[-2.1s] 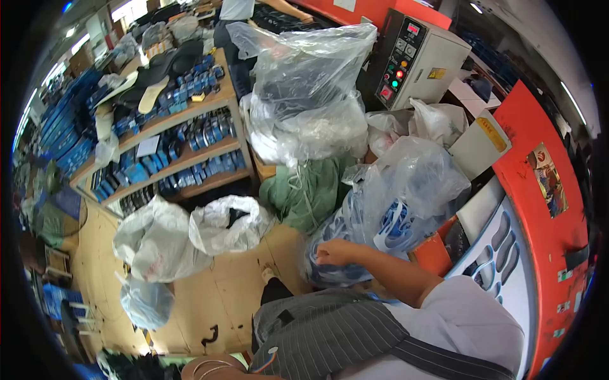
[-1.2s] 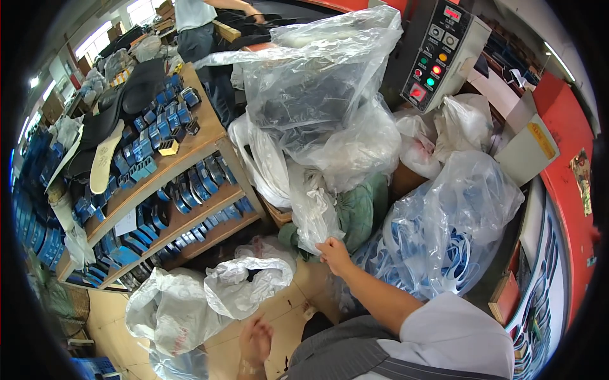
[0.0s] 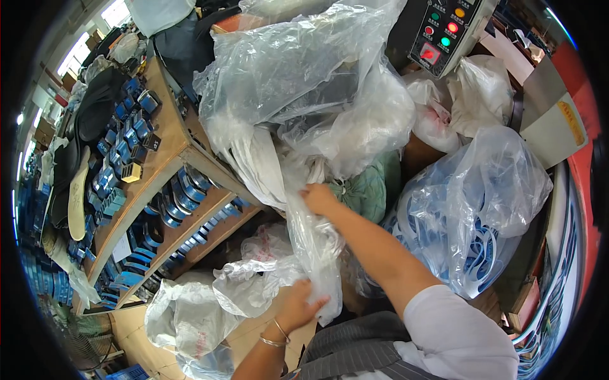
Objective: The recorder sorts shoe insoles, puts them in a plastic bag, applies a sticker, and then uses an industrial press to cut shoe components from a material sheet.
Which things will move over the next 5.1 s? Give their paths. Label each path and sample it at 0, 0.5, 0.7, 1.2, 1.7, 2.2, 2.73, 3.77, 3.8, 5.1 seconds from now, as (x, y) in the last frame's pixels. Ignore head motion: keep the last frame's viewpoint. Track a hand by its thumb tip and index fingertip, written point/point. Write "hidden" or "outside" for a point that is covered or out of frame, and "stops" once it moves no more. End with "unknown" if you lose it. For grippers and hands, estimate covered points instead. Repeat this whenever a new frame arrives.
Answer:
small clear plastic bag: (314, 242) (341, 221) (327, 208) (336, 193) (416, 240) (449, 245) (427, 330) hidden hidden hidden
large clear bag of white bags: (360, 133) (360, 133) (360, 133) (360, 133) (360, 133) (360, 133) (360, 133) (349, 119) (350, 121) (341, 112)
left hand: (325, 299)/(316, 287) (303, 200)/(307, 177) (272, 198)/(274, 176) (321, 186)/(327, 175) (362, 197)/(379, 170) (439, 197)/(440, 199) (436, 318)/(447, 314) (357, 141)/(359, 140) (353, 129)/(353, 131) (353, 139)/(349, 122)
right hand: (299, 193)/(304, 190) (362, 261)/(362, 256) (365, 211)/(364, 216) (338, 167)/(337, 161) (457, 247)/(453, 244) (454, 300)/(454, 294) (406, 333)/(409, 324) (368, 138)/(384, 127) (375, 139)/(393, 131) (388, 66)/(401, 63)

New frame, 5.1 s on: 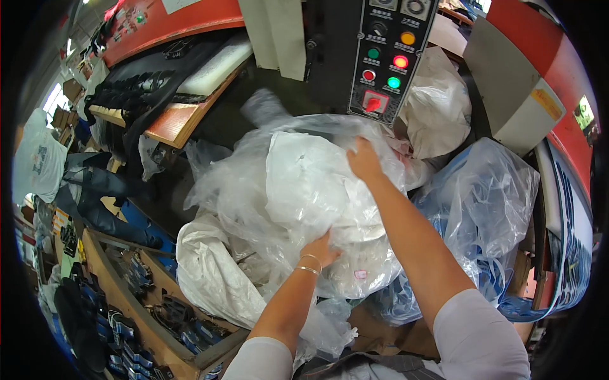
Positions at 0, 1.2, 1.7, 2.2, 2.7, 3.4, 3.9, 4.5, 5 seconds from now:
large clear bag of white bags: (304, 199) (367, 245) hidden hidden hidden hidden hidden hidden hidden
white plastic bag: (309, 180) (570, 161) hidden hidden (551, 329) hidden (565, 306) hidden hidden
left hand: (343, 255)/(327, 231) (360, 247)/(351, 221) (547, 253)/(542, 237) unknown

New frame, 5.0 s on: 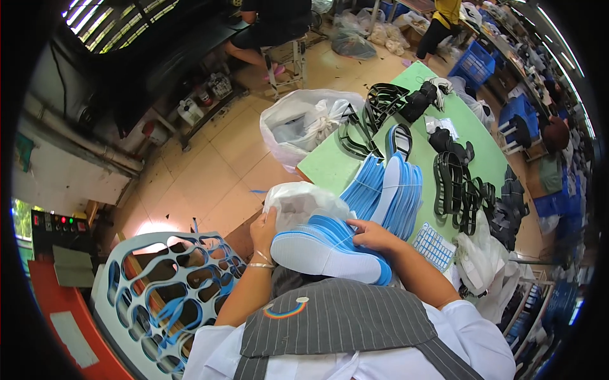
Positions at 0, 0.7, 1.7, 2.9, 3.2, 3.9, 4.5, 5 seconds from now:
white plastic bag: (303, 204) (260, 200) (284, 202) (272, 207) (275, 211) (285, 219) (282, 222) (280, 236)
bundle of blue insoles: (328, 252) (271, 206) hidden hidden hidden hidden hidden hidden
bundle of blue insoles: (398, 193) (387, 184) (281, 207) hidden hidden hidden hidden hidden
bundle of blue insoles: (364, 188) (364, 188) (364, 188) (312, 243) (259, 212) (282, 225) (295, 242) hidden
bundle of blue insoles: (394, 215) (394, 215) (394, 215) (394, 215) (394, 215) (355, 213) (319, 199) (319, 199)
left hand: (273, 208)/(279, 218) (246, 192)/(253, 200) (256, 194)/(262, 199) (261, 203)/(269, 216) (230, 197)/(235, 203) (260, 204)/(266, 212) (275, 227)/(282, 233) (262, 271)/(261, 281)
right hand: (355, 243)/(347, 222) (349, 177)/(387, 167) (299, 190)/(302, 194) (313, 229)/(320, 211) (331, 198)/(353, 182) (374, 223)/(391, 204) (298, 239)/(308, 225) (310, 216)/(320, 214)

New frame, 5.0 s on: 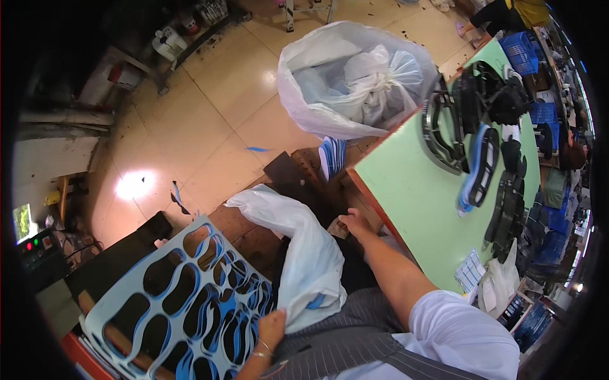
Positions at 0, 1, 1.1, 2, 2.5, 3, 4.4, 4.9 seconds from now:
white plastic bag: (303, 256) (277, 231) (274, 229) (261, 210) (199, 249) (217, 276) hidden hidden
bundle of blue insoles: (332, 155) (323, 143) (321, 142) (264, 198) outside (266, 372) hidden hidden
left hand: (285, 312)/(282, 319) (285, 302)/(282, 303) (286, 299)/(282, 300) (268, 277)/(275, 284) (180, 289)/(208, 290) (162, 290)/(185, 296) unknown
right hand: (338, 216)/(348, 209) (323, 150)/(342, 134) (318, 151)/(335, 131) (285, 211)/(299, 158) (233, 373)/(201, 295) (268, 312)/(258, 281) unknown

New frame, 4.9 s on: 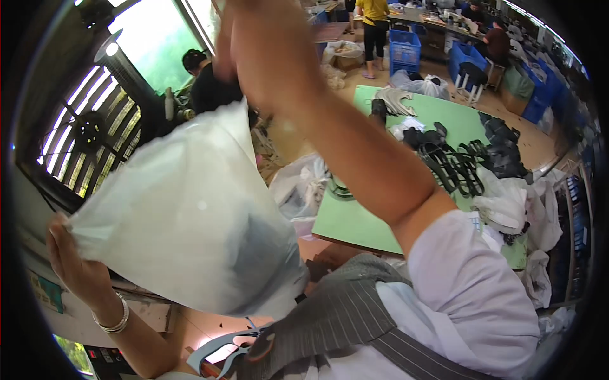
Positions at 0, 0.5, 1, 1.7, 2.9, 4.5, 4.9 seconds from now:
white plastic bag: (195, 223) (281, 225) (419, 215) (305, 197) (395, 185) (355, 216) (336, 227)
right hand: (194, 47)/(204, 58) (397, 256)/(406, 62) (333, 165)/(329, 112) (271, 83)/(291, 76) (359, 111)/(400, 108) (409, 218)/(399, 216) (344, 246)/(333, 241)

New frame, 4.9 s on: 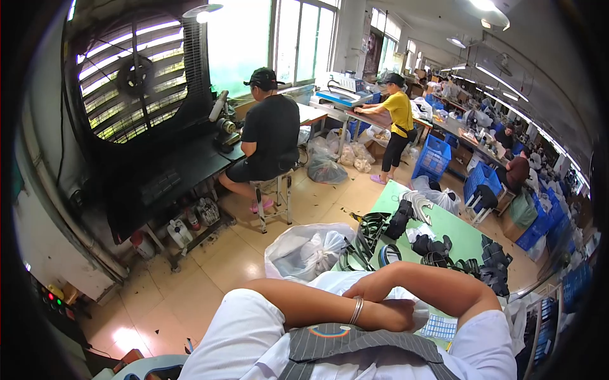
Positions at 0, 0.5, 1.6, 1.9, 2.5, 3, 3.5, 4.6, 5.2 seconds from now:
white plastic bag: (347, 290) (382, 283) (417, 258) (417, 249) (406, 255) (404, 254) (410, 267) (409, 268) (400, 275)
blue and white sticker sheet: (439, 328) (439, 328) (439, 328) (439, 328) (439, 328) (439, 328) (439, 328) (452, 284) (455, 252)
left hand: (398, 327)/(398, 328) (386, 260)/(394, 239) (391, 231)/(394, 234) (385, 236)/(393, 239) (386, 238)/(389, 243) (388, 230)/(394, 228) (379, 258)/(392, 246) (399, 234)/(393, 242) (426, 254)/(426, 259)
right hand: (354, 308)/(341, 302) (406, 261)/(410, 251) (398, 252)/(412, 249) (413, 246)/(429, 235) (402, 257)/(414, 250) (391, 247)/(391, 252) (394, 239)/(394, 246) (432, 288)/(433, 290) (431, 283)/(448, 271)

